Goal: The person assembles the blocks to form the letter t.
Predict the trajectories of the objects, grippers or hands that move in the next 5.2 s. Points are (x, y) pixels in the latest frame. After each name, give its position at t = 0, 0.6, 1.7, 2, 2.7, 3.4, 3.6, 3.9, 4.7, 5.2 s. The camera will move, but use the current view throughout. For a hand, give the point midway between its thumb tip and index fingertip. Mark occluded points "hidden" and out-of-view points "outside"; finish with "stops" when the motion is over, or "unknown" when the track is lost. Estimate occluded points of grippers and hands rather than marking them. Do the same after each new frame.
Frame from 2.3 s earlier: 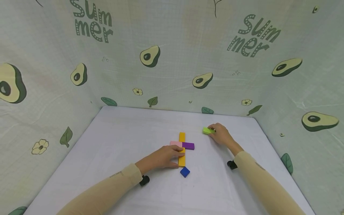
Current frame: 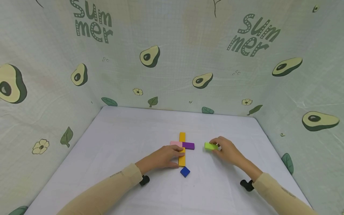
lime green rectangular block: (211, 147) (209, 153) (203, 165) (202, 168) (200, 173) (198, 175) stops
right hand: (214, 149) (211, 156) (204, 169) (203, 171) (201, 176) (199, 179) stops

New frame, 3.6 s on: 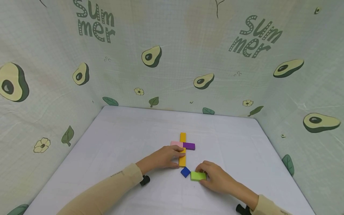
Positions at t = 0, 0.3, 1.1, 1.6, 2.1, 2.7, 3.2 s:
right hand: (199, 180) (199, 180) (199, 181) (199, 181) (200, 181) (206, 179) (212, 174)

